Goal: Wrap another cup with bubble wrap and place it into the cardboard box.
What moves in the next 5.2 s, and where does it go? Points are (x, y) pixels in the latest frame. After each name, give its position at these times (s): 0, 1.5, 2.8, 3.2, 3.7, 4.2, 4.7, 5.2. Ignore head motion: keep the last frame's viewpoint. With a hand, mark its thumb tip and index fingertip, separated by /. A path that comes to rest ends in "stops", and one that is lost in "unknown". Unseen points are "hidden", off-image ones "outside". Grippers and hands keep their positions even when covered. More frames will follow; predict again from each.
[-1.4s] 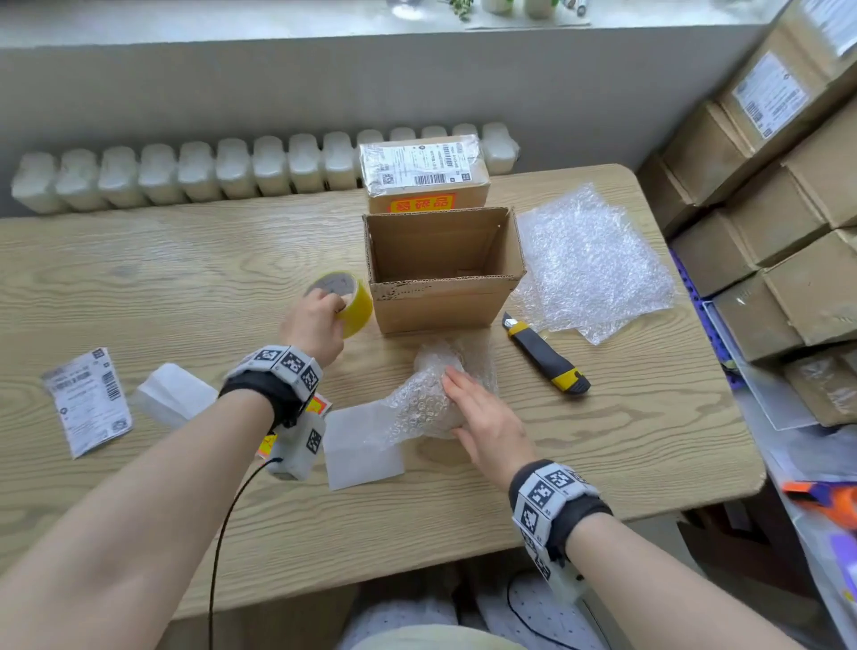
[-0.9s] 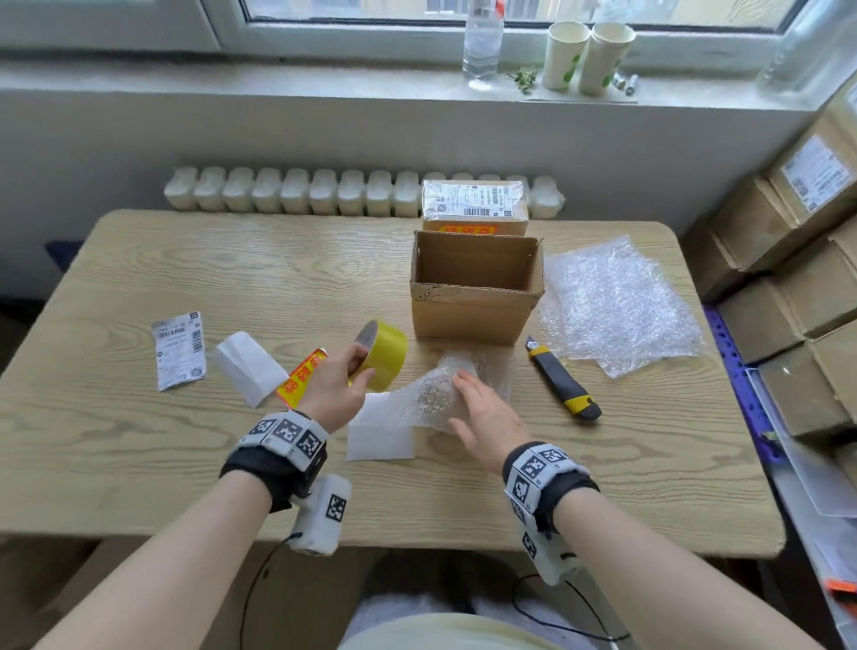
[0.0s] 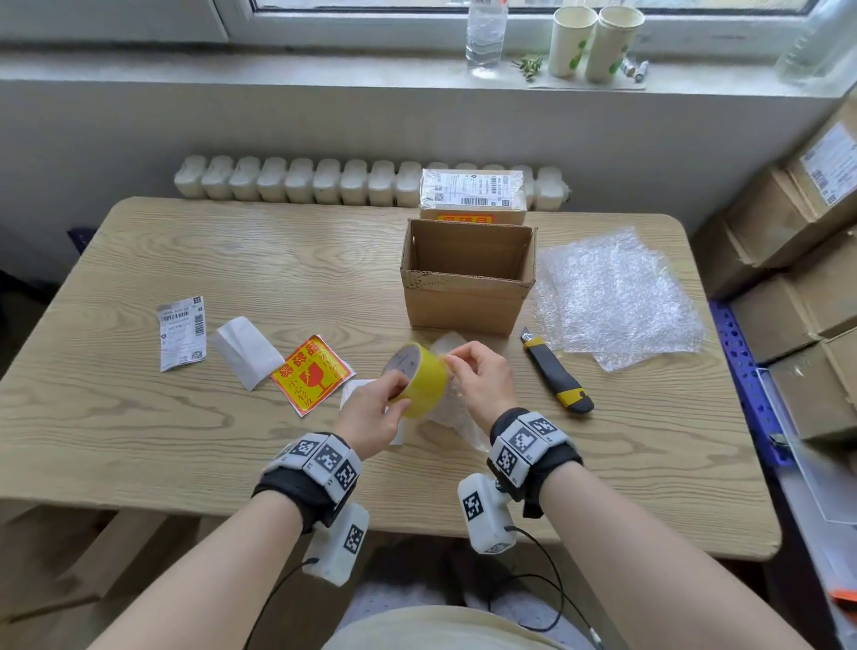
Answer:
yellow tape roll: (416, 379) (428, 371) (424, 420) (415, 431) (428, 436) (429, 426) (417, 425) (415, 408)
bubble-wrapped cup: (451, 391) (459, 373) (454, 373) (452, 375) (453, 375) (452, 374) (452, 379) (444, 380)
left hand: (409, 397)/(409, 393) (418, 380)/(433, 344) (430, 394)/(426, 374) (425, 403)/(424, 388) (437, 407)/(435, 397) (442, 394)/(436, 383) (433, 381)/(425, 381) (429, 389)/(415, 386)
right hand: (447, 356)/(444, 362) (476, 344)/(446, 307) (465, 396)/(453, 364) (480, 407)/(447, 372) (450, 380)/(453, 379) (456, 360)/(464, 374) (457, 383)/(429, 345) (443, 416)/(433, 347)

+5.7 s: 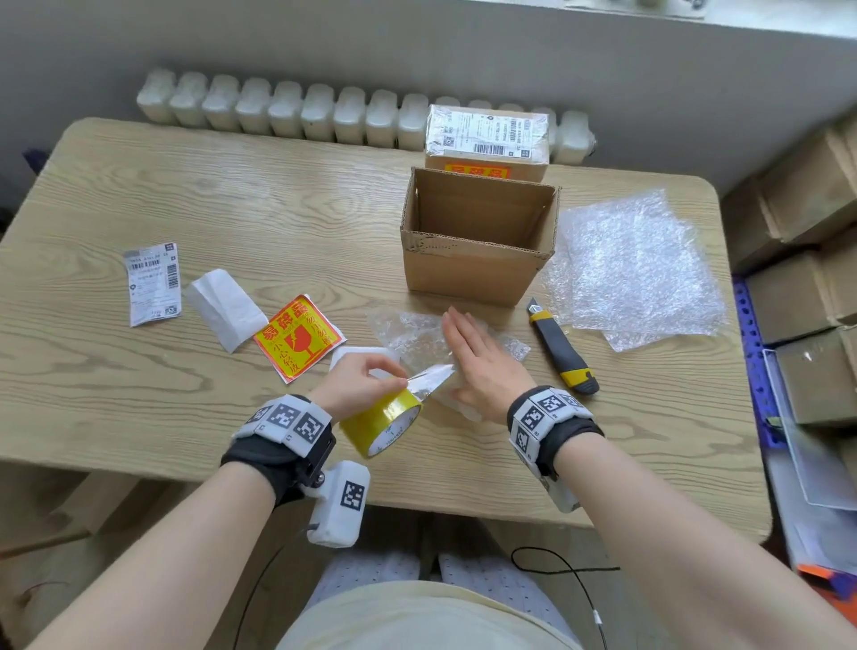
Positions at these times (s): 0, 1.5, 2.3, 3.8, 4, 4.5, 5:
yellow tape roll: (382, 421) (380, 427) (376, 425) (377, 435) (377, 437) (367, 440) (363, 440)
black and yellow utility knife: (561, 348) (539, 368) (454, 433) (444, 445) (447, 451) (498, 474) (543, 406)
left hand: (407, 378)/(408, 378) (408, 381)/(398, 384) (404, 376)/(402, 387) (391, 384)/(391, 389) (386, 386)/(385, 391) (378, 392)/(375, 396) (373, 392)/(371, 398)
right hand: (443, 391)/(448, 315) (524, 352)/(533, 348) (431, 406)/(433, 411) (422, 410)/(426, 426) (426, 419)/(435, 437) (483, 474)/(483, 459) (540, 414)/(547, 404)

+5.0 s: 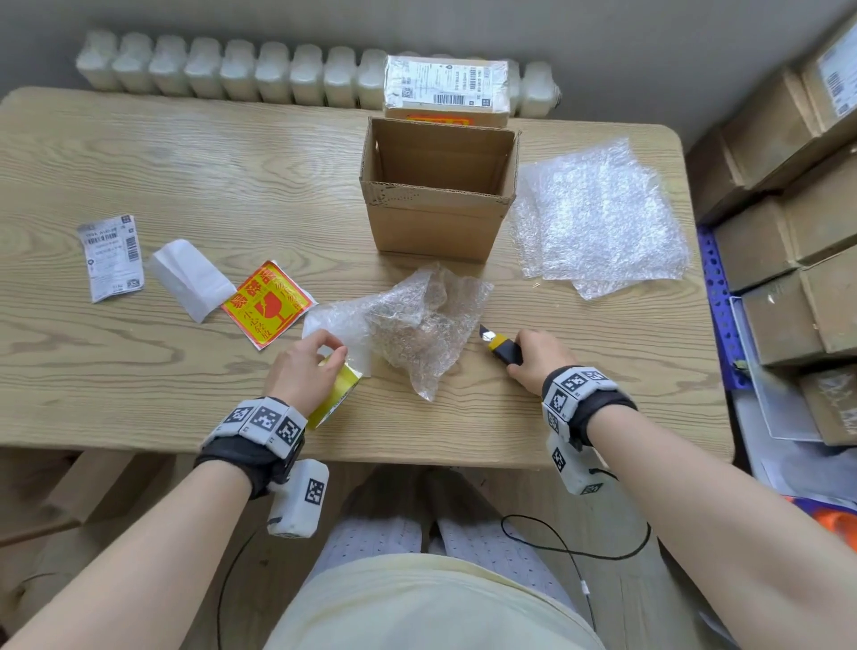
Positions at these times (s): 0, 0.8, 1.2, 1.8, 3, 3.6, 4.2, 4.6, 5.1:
yellow tape roll: (335, 393) (321, 387) (305, 352) (296, 348) (291, 362) stops
bubble-wrapped cup: (415, 323) (402, 317) (401, 309) (404, 311) (416, 314) (406, 318) (366, 233) (417, 100) (458, 97)
left hand: (345, 350)/(343, 355) (331, 351)/(330, 355) (315, 338)/(305, 340) (332, 364)/(331, 370) (374, 313)/(341, 299) (410, 324)/(381, 295) (357, 262)/(327, 224) (383, 119)/(361, 50) (437, 142)/(414, 102)
right hand: (512, 364)/(519, 354) (397, 356)/(379, 307) (403, 358)/(381, 324) (396, 354)/(406, 358) (453, 288)/(462, 286) (429, 311)/(425, 297) (408, 260)/(396, 227) (495, 77)/(492, 76) (498, 79)/(498, 74)

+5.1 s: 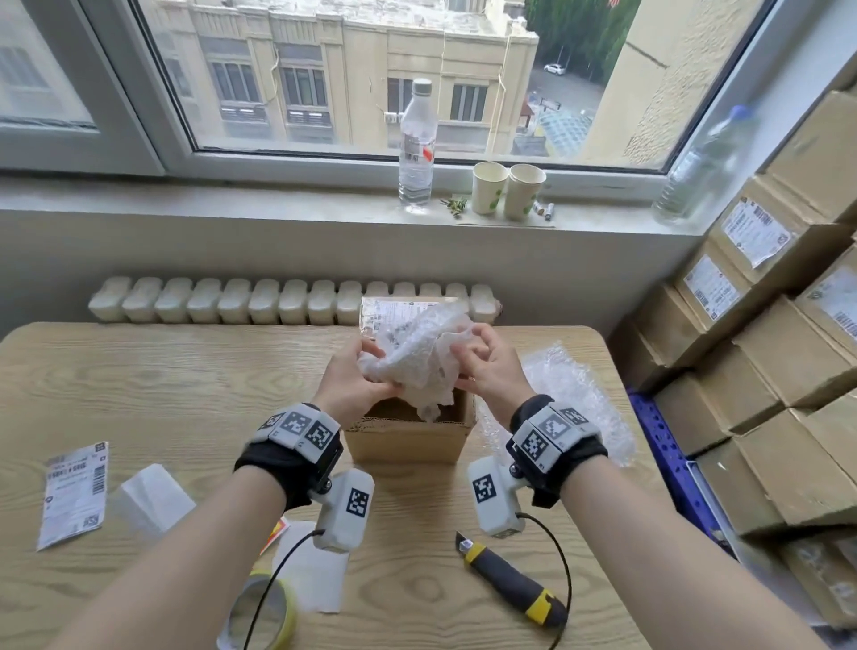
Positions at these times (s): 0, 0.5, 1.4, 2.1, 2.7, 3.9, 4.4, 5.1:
bubble-wrapped cup: (420, 352) (417, 392) (412, 428) (402, 423) (402, 423) (415, 413) (396, 418) (396, 418)
left hand: (406, 388)/(386, 357) (392, 422)/(390, 401) (391, 442)/(395, 421) (396, 440)/(376, 381) (397, 442)/(379, 381) (394, 404)/(393, 401) (516, 404)/(515, 403) (557, 460)/(560, 449)
right hand: (451, 343)/(451, 335) (435, 393)/(444, 389) (428, 434)/(423, 418) (422, 403)/(432, 408) (430, 412)/(441, 409) (433, 410)/(437, 401) (554, 424)/(561, 408) (610, 459)/(586, 437)

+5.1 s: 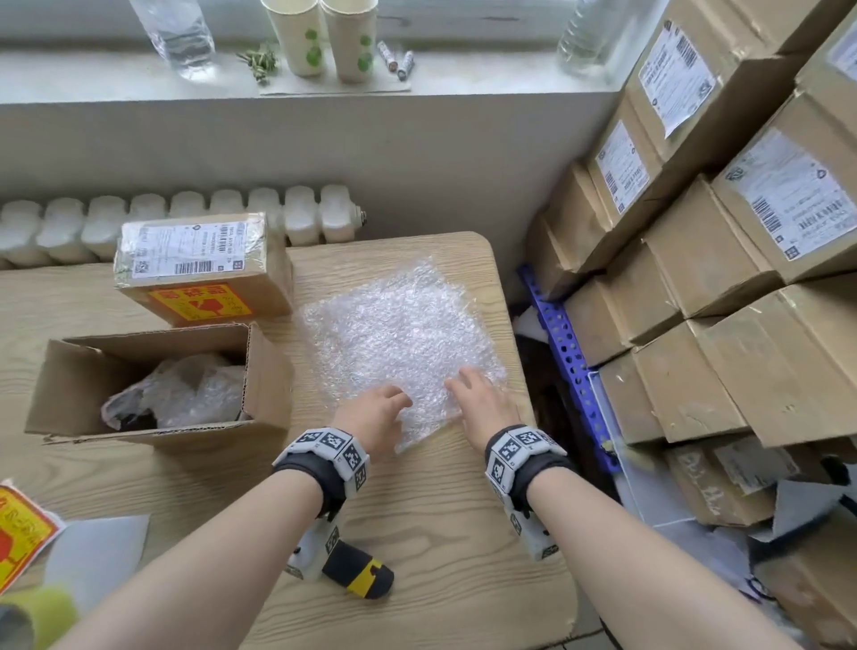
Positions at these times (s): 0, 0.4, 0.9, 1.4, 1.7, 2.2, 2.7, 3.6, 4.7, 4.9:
bubble wrap sheet: (402, 344) (403, 347) (407, 362) (311, 361) (207, 347) (144, 396) (122, 409) (76, 431) (120, 363) (114, 375)
left hand: (402, 414)/(413, 397) (421, 425)/(417, 389) (368, 363)/(369, 367) (194, 352)/(207, 349) (35, 346)/(19, 315) (7, 397)/(1, 358) (55, 400)/(64, 383) outside (104, 447)/(96, 387) (105, 444)/(92, 391)
right hand: (470, 404)/(447, 379) (466, 392)/(456, 387) (439, 371)/(447, 336) (341, 374)/(431, 330) (296, 388)/(352, 345) (219, 411)/(252, 356) (134, 343)/(172, 300) (159, 403)/(93, 394) (116, 369)/(131, 361) (120, 384)/(122, 377)

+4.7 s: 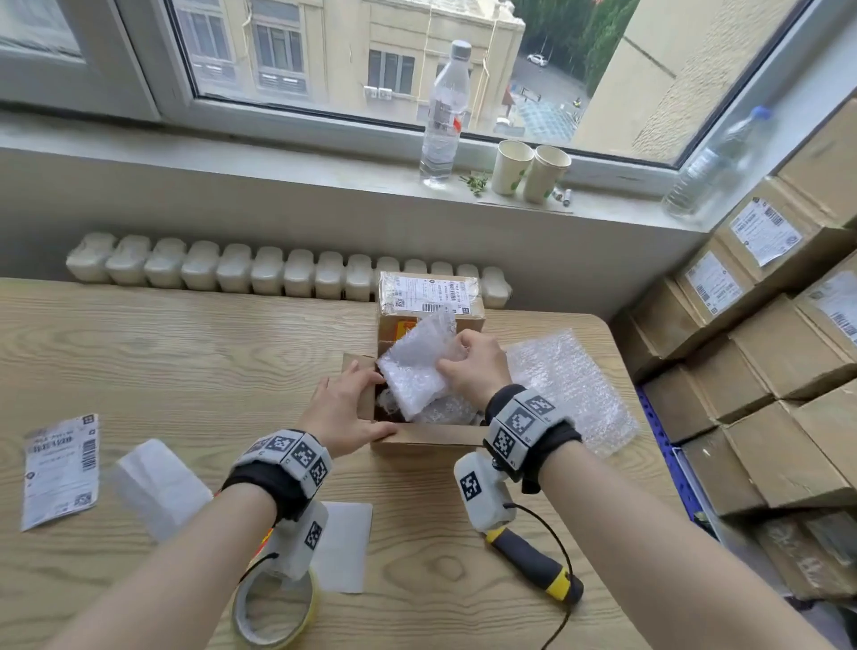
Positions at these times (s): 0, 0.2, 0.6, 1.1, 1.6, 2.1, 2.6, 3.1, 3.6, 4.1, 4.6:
bubble wrap sheet: (419, 363) (409, 373) (393, 388) stops
bubble wrap sheet: (569, 389) (569, 389) (569, 389) (569, 389) (569, 389) (569, 389) (569, 389) (556, 386) (567, 391) (623, 411) (609, 365)
left hand: (399, 425)/(386, 381) (399, 423)/(383, 383) (396, 426)/(380, 358) (383, 416)/(383, 402) (386, 401)/(392, 397) (540, 368)/(546, 357) (582, 407)/(578, 406) (588, 457)/(571, 416) (569, 466)/(573, 441) (584, 392)/(592, 387) (609, 295)/(589, 290)
right hand: (440, 364)/(446, 360) (428, 376)/(439, 370) (407, 388)/(404, 391) (393, 417)/(388, 423) (398, 411)/(403, 430) (559, 379)/(561, 369) (617, 421)/(616, 417) (596, 435)/(598, 411) (616, 442)/(612, 437) (653, 443)/(653, 417) (634, 388)/(639, 384)

